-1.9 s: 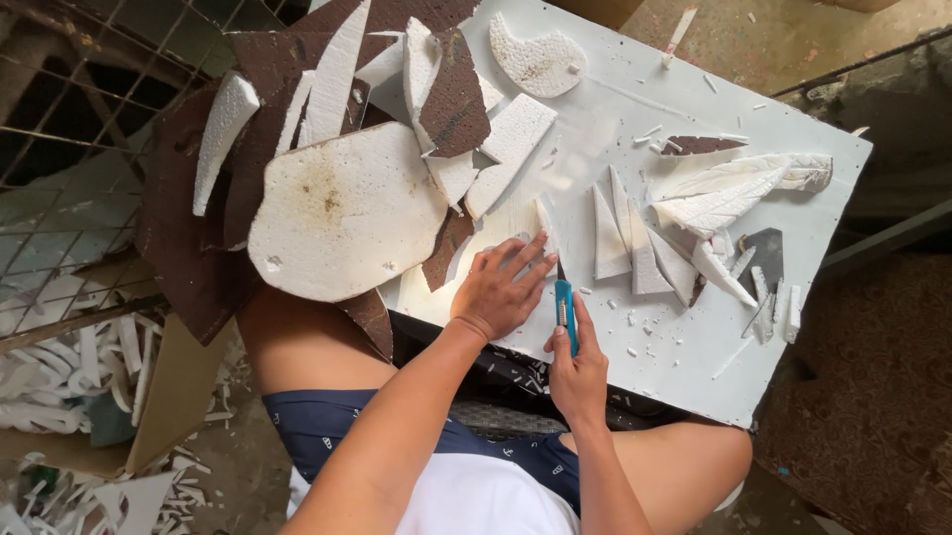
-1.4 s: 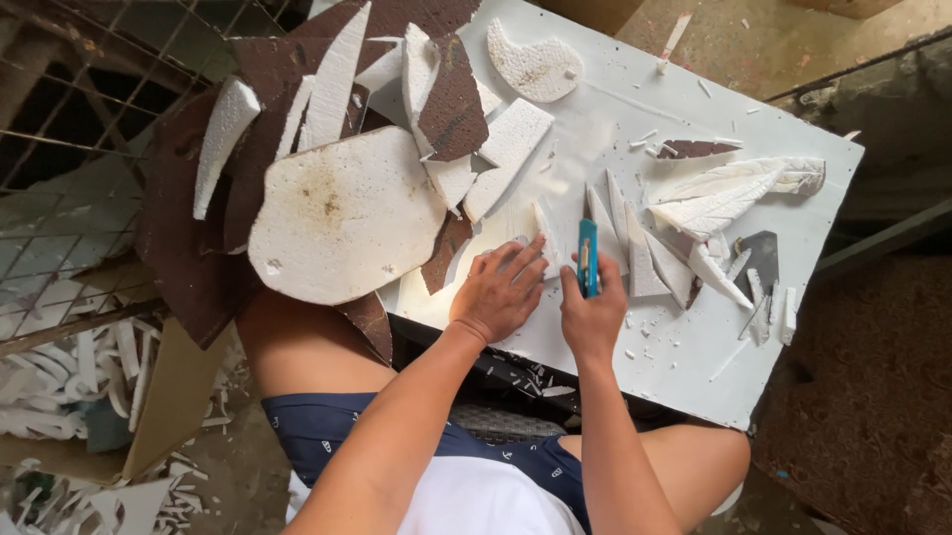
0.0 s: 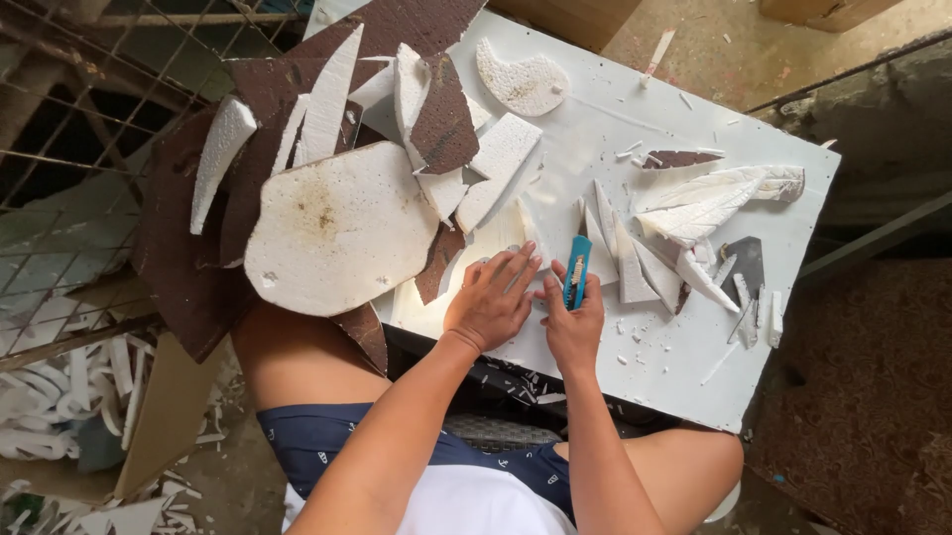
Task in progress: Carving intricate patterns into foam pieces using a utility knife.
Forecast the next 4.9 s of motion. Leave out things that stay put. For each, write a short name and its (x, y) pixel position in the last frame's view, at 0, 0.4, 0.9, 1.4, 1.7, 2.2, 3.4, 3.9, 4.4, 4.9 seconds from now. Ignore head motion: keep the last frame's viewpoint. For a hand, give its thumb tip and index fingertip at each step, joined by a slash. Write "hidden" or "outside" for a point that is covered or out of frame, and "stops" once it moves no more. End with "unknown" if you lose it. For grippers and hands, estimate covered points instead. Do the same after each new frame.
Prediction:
teal utility knife: (577, 267) (556, 301) (545, 303) (544, 303) (552, 310) (550, 308) (568, 250) (564, 247) (575, 253) (555, 304)
small white foam wedge: (530, 235) (531, 235) (530, 234) (532, 233) (531, 235) (532, 235) (535, 234) (536, 260) (536, 248) (544, 240)
right hand: (549, 275)/(559, 278) (551, 333)/(572, 292) (539, 337)/(559, 296) (536, 344)/(555, 302) (544, 340)/(565, 303) (543, 336)/(562, 299) (536, 271)/(557, 258) (560, 272)/(567, 256) (551, 270)/(560, 261) (551, 329)/(568, 290)

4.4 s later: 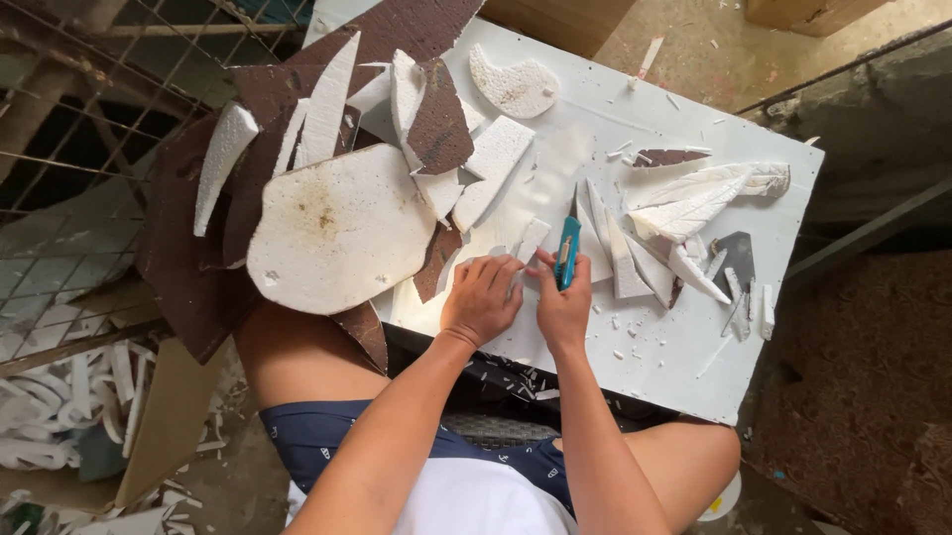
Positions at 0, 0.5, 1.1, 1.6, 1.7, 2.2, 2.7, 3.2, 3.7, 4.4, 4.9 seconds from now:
teal utility knife: (567, 248) (548, 297) (537, 298) (539, 297) (539, 297) (541, 294) (549, 297) (555, 218) (563, 215) (554, 291) (545, 286)
small white foam wedge: (530, 244) (537, 236) (538, 236) (542, 235) (542, 233) (543, 232) (542, 233) (542, 230) (542, 218) stops
left hand: (523, 286)/(521, 267) (524, 292)/(527, 265) (525, 300)/(531, 264) (526, 304)/(532, 263) (527, 306)/(535, 259) (529, 305)/(536, 257) (527, 296)/(526, 248) (538, 302)/(524, 280) (521, 278)/(520, 262) (534, 264)/(533, 223) (532, 263)/(535, 223)
right hand: (544, 264)/(552, 256) (545, 322)/(561, 284) (533, 327)/(547, 289) (534, 326)/(549, 288) (533, 325)/(550, 287) (535, 324)/(552, 284) (539, 320)/(559, 281) (535, 241)/(557, 243) (542, 231)/(556, 247) (548, 316)/(565, 276) (544, 312)/(555, 272)

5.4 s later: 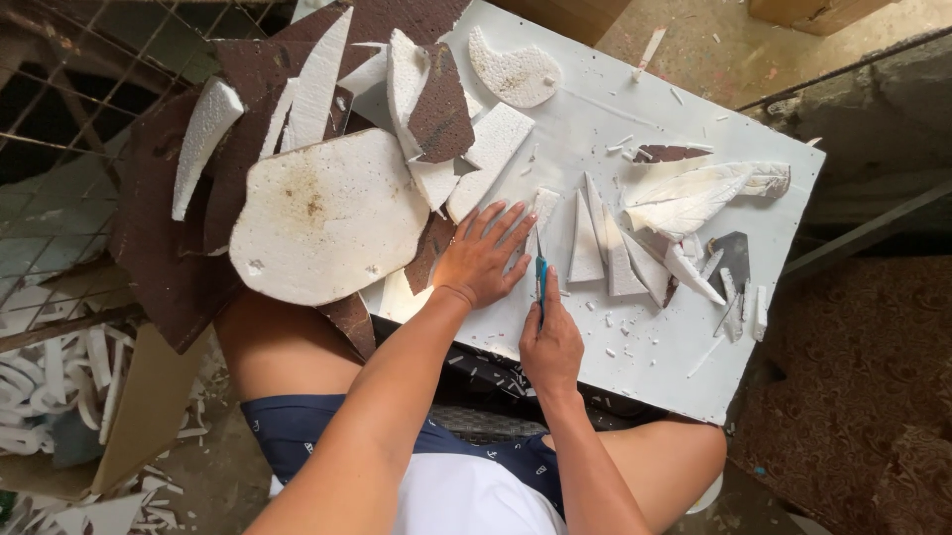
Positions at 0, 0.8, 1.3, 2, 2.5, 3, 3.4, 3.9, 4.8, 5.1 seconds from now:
teal utility knife: (541, 279) (539, 280) (565, 281) (550, 280) (544, 278) (546, 277) (543, 277) (567, 294) (548, 265) (546, 263)
right hand: (538, 309)/(552, 269) (536, 311)/(551, 270) (556, 301)/(578, 266) (545, 295)/(558, 264) (537, 295)/(551, 265) (541, 294)/(555, 263) (540, 293)/(554, 264) (561, 307)/(576, 282) (542, 280)/(554, 247) (539, 278)/(552, 244)

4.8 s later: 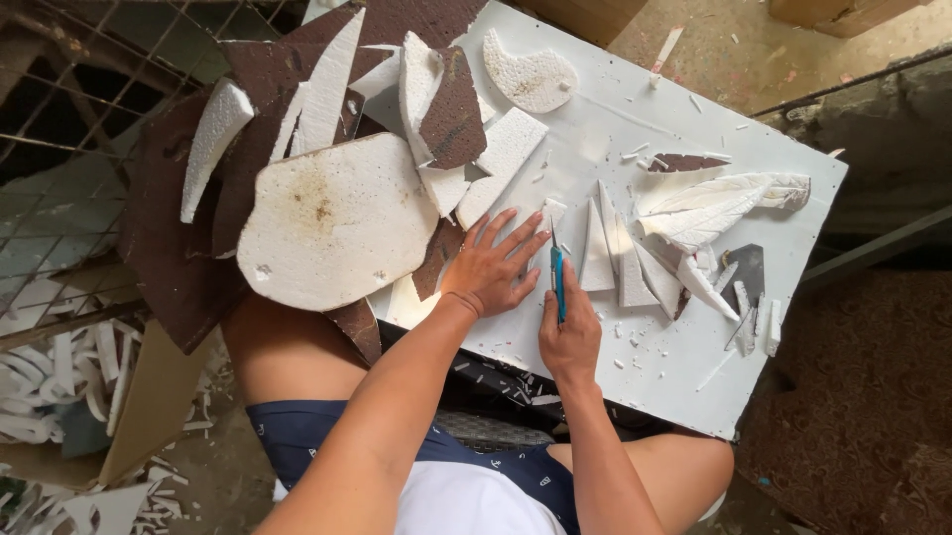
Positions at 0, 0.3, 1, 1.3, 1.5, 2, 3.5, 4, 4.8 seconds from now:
teal utility knife: (558, 275) (556, 273) (554, 273) (566, 275) (564, 266) (562, 267) (568, 261) (585, 280) (604, 265)
small white foam wedge: (550, 221) (550, 221) (550, 221) (548, 218) (550, 218) (550, 219) (545, 218) (544, 219) (557, 263)
left hand: (535, 270)/(548, 233) (534, 270)/(548, 231) (534, 270)/(547, 231) (534, 270)/(546, 231) (534, 270)/(547, 232) (533, 269)/(546, 230) (532, 271)/(542, 233) (525, 267)/(543, 229) (521, 262)/(532, 260)
right hand: (551, 290)/(565, 256) (548, 287)/(563, 254) (548, 294)/(562, 260) (561, 297)/(576, 263) (560, 286)/(575, 252) (557, 287)/(573, 254) (563, 282)/(579, 248) (575, 299)/(593, 266) (579, 274)/(599, 256)

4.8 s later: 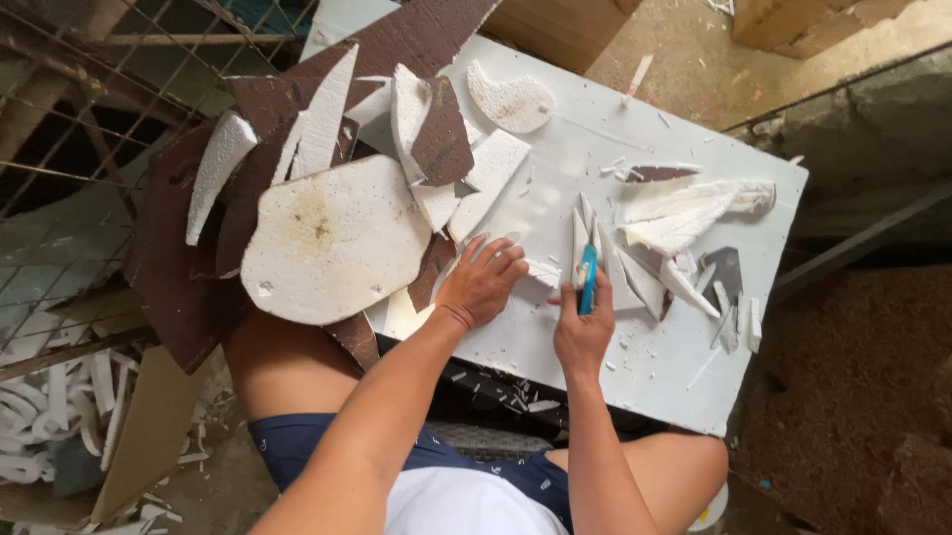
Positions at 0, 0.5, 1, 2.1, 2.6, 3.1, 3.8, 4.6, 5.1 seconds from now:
teal utility knife: (588, 272) (631, 335) (570, 320) (552, 345) (519, 314) (517, 314) (515, 303) (512, 296) (512, 287)
small white foam wedge: (544, 273) (609, 309) (542, 306) (526, 270) (526, 264) (526, 266) (519, 257) (518, 251) (519, 245)
flat white foam triangle: (579, 245) (579, 245) (606, 358) (622, 354) stops
left hand: (510, 274)/(521, 271) (553, 303)/(549, 253) (553, 322)/(554, 318) (526, 271)/(521, 261) (525, 270)/(520, 261) (525, 269)/(517, 261) (524, 273)/(517, 261) stops
right hand: (565, 282)/(583, 264) (609, 341)/(633, 330) (549, 335)/(571, 321) (554, 349)/(556, 323) (526, 312)/(521, 295) (523, 309)/(518, 291) (522, 300)/(526, 275) (519, 292)/(527, 268) (517, 285)/(527, 262)

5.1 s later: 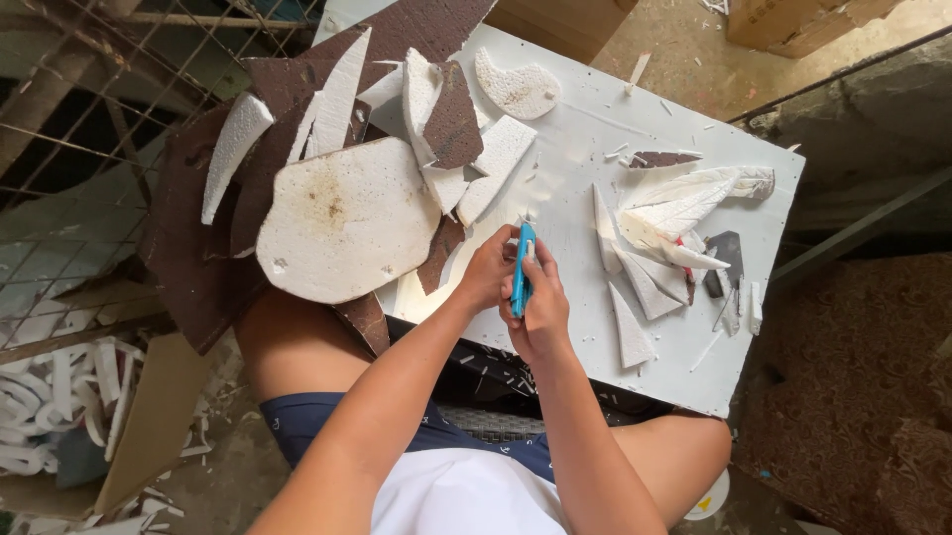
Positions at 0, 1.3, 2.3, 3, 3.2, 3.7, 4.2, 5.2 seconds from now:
teal utility knife: (522, 265) (536, 305) (532, 286) (530, 274) (550, 288) (580, 234) (568, 291) (532, 299)
left hand: (535, 257)/(530, 240) (534, 245)/(530, 240) (532, 247)/(529, 242) (531, 247)/(528, 243) (529, 243)/(527, 241) (528, 243)/(526, 239) (517, 233)/(517, 230) (531, 243)/(519, 232)
right hand: (528, 261)/(536, 241) (539, 303)/(549, 279) (539, 282)/(545, 262) (535, 271)/(540, 252) (557, 282)/(564, 261) (564, 249)/(568, 237) (558, 298)/(561, 305) (535, 298)/(531, 281)

